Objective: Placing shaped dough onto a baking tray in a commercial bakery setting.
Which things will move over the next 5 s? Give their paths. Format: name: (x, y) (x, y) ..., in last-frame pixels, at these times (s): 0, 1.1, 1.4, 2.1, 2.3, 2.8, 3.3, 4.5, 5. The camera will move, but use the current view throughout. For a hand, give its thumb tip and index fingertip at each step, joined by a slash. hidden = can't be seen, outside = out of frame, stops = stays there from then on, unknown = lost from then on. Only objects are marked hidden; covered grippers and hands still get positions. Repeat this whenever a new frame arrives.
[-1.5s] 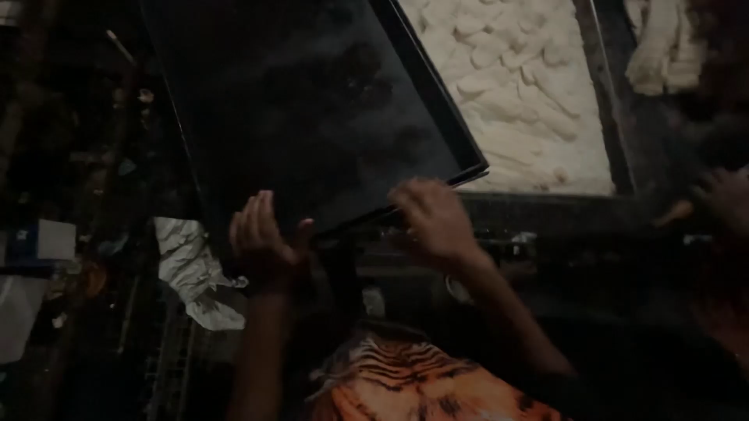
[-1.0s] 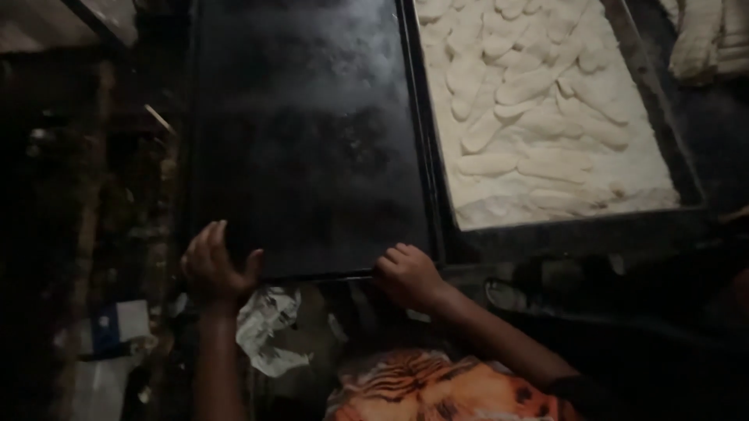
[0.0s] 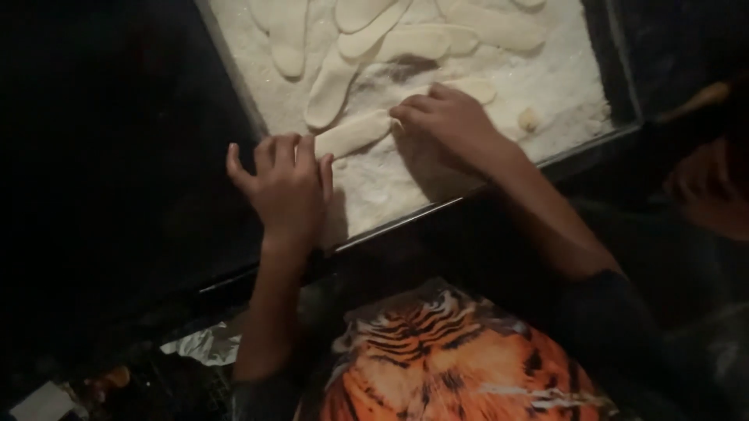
flat oval dough strip: (459, 94) (261, 136) (274, 150) (279, 144) stops
flat oval dough strip: (353, 133) (243, 157) (250, 156) (254, 150) stops
flat oval dough strip: hidden hidden hidden hidden (462, 131) (471, 118) (267, 122) (230, 153) (230, 153)
flat oval dough strip: hidden hidden hidden hidden (458, 69) (447, 69) (167, 143) (202, 164) (202, 164)
flat oval dough strip: hidden hidden hidden hidden hidden hidden hidden (378, 82) (453, 116)
left hand: (327, 157)/(308, 140) (243, 197)/(252, 189) (249, 206)/(259, 194) (385, 116)/(388, 102) (427, 76)/(426, 60) (406, 90)/(413, 80) (118, 104)/(119, 121) (257, 150)/(258, 138) outside
right hand: (418, 125)/(398, 110) (271, 179)/(267, 178) (288, 194)/(285, 191) (506, 141)/(511, 125) (494, 133)/(503, 108) (469, 94)/(475, 81) (258, 85)/(246, 73) (385, 116)/(389, 110) (483, 93)/(486, 77)

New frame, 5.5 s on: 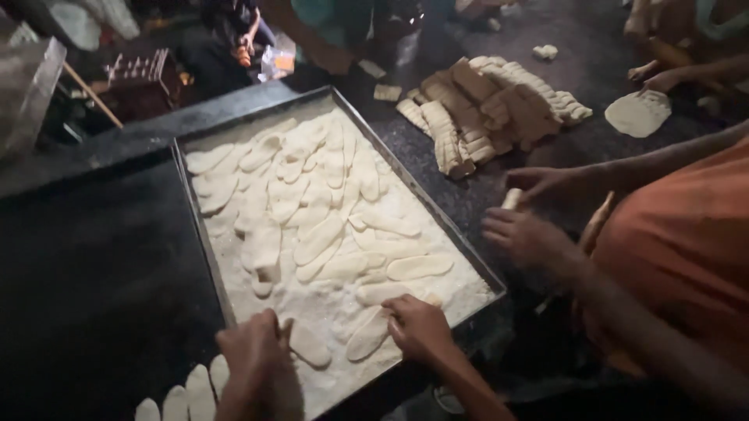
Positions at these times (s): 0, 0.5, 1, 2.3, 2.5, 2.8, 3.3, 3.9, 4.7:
flat oval dough strip: (369, 333) (260, 354) outside outside stops
flat oval dough strip: (307, 344) outside outside outside outside stops
flat oval dough strip: hidden hidden hidden hidden hidden (328, 315) (336, 300) (321, 334) outside
flat oval dough strip: hidden hidden hidden hidden hidden (341, 248) (349, 242) (284, 315) outside
left hand: (293, 330)/(274, 332) outside outside outside (210, 371)/(205, 369) (334, 255)/(327, 258) (350, 241)/(348, 226) (258, 316)/(249, 317) outside
right hand: (388, 321)/(383, 305) (284, 366)/(257, 360) outside (300, 312)/(301, 306) (308, 317)/(312, 309) (327, 328)/(327, 318) (330, 340)/(333, 325) (330, 311)/(343, 306) outside

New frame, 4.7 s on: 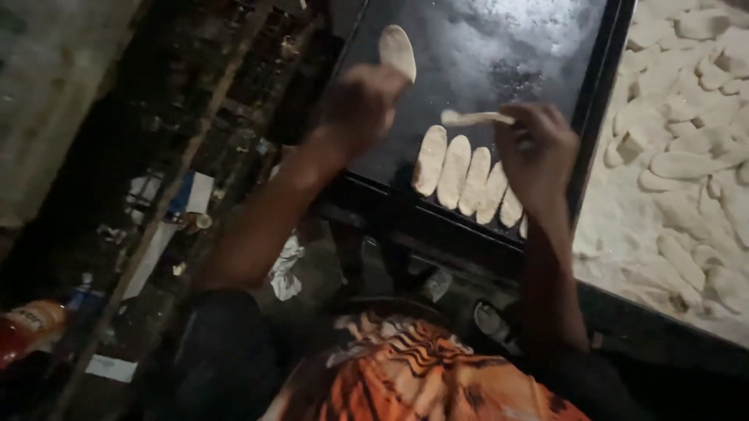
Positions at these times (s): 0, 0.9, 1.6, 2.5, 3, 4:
flat oval dough strip: (477, 118) (408, 148) stops
flat oval dough strip: (397, 54) (383, 128) (373, 133) stops
flat oval dough strip: hidden hidden (667, 188) (636, 217) (533, 184) (343, 123)
left hand: (390, 97)/(403, 89) (375, 186)/(380, 174) (681, 184)/(657, 175) (648, 209)/(655, 203) (363, 93)/(357, 96) (579, 189)/(583, 176)
right hand: (501, 122)/(503, 105) (448, 207)/(434, 188) (687, 282)/(690, 280) (675, 275)/(678, 277) (684, 294)/(686, 297) (705, 289)/(705, 292)

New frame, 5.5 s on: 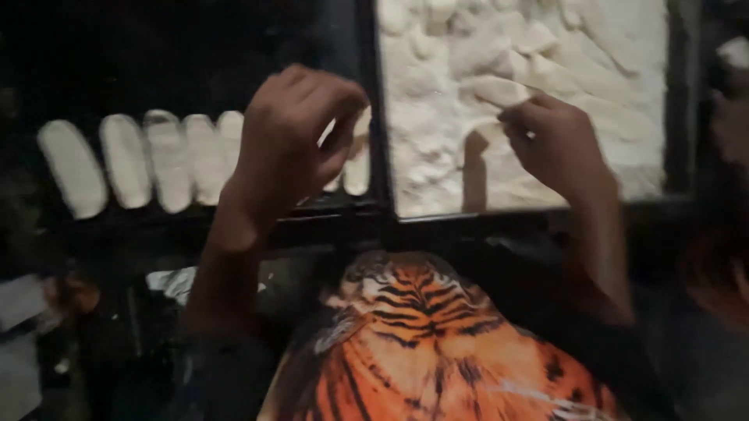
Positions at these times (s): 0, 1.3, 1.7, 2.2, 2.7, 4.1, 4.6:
flat oval dough strip: (494, 92) (344, 38) stops
flat oval dough strip: (351, 125) (311, 37) stops
flat oval dough strip: hidden (400, 3) (415, 85) (529, 152) (524, 141) (272, 45) (282, 40)
flat oval dough strip: hidden hidden hidden outside (466, 121) (239, 44) (247, 47)
left hand: (351, 107)/(354, 99) (311, 97)/(317, 91) (367, 93)/(363, 44) (494, 0)/outside (463, 106)/(466, 101) (245, 110)/(253, 90) (347, 102)/(344, 95)
right hand: (504, 127)/(504, 117) (373, 38)/(374, 28) (449, 127)/(451, 127) (555, 172)/(567, 147) (548, 172)/(557, 148) (301, 91)/(293, 80) (444, 13)/(463, 15)

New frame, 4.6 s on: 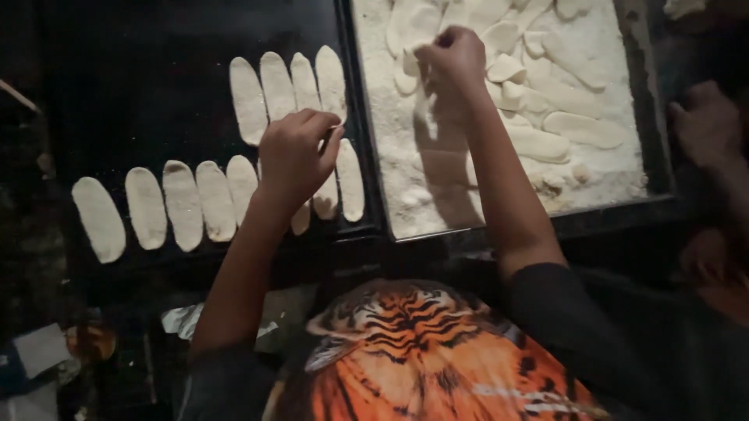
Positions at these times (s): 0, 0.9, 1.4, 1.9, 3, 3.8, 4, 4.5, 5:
curled dough strip: (415, 56) (446, 6) (575, 156) (555, 150) stops
flat oval dough strip: hidden hidden hidden (523, 135) (191, 54) (215, 90) stops
flat oval dough strip: hidden (414, 12) (446, 105) (414, 161) (149, 45) (184, 85) (185, 93) stops
flat oval dough strip: hidden (456, 166) (456, 166) (456, 166) (456, 166) (461, 157) (462, 154) (468, 152) (472, 159)
flat oval dough strip: hidden hidden hidden hidden hidden hidden hidden (442, 18) (424, 81)
left hand: (340, 132)/(337, 127) (425, 39)/(428, 27) (470, 81)/(470, 77) (408, 129)/(400, 120) (137, 74)/(133, 66) (218, 136)/(219, 128) (327, 88)/(326, 77) (462, 10)/outside (444, 42)/(441, 33)
right hand: (422, 49)/(440, 49) (451, 5)/outside (598, 96)/(601, 85) (544, 156)/(551, 145) (205, 86)/(197, 76) (407, 143)/(409, 134) (477, 168)/(491, 158) (501, 160)/(513, 154) (500, 168)/(512, 168)

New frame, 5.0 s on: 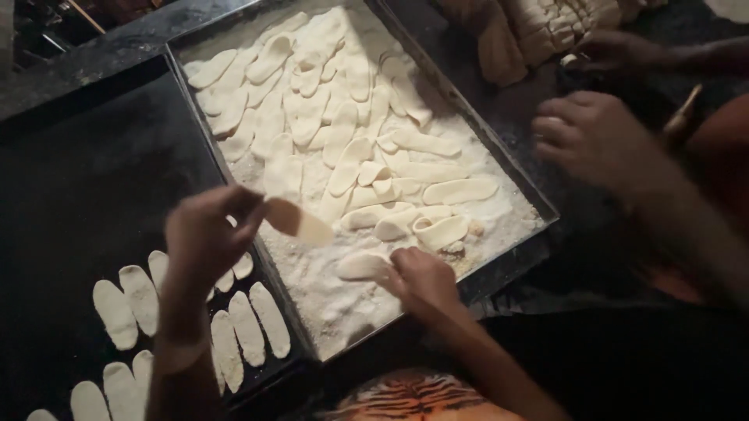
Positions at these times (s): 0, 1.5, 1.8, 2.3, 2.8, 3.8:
flat oval dough strip: (364, 267) (77, 313) (75, 311) (87, 317) stops
flat oval dough strip: (297, 221) (33, 295) (67, 319) (61, 325) (61, 335) (61, 335)
left hand: (268, 207)/(265, 202) outside (45, 371)/(47, 369) (51, 381)/(39, 361) (244, 268)/(240, 256) outside
right hand: (381, 270)/(395, 264) (56, 324)/(45, 321) (75, 356)/(75, 352) (92, 355)/(86, 356) (354, 275)/(368, 277) (402, 264)/(411, 263)

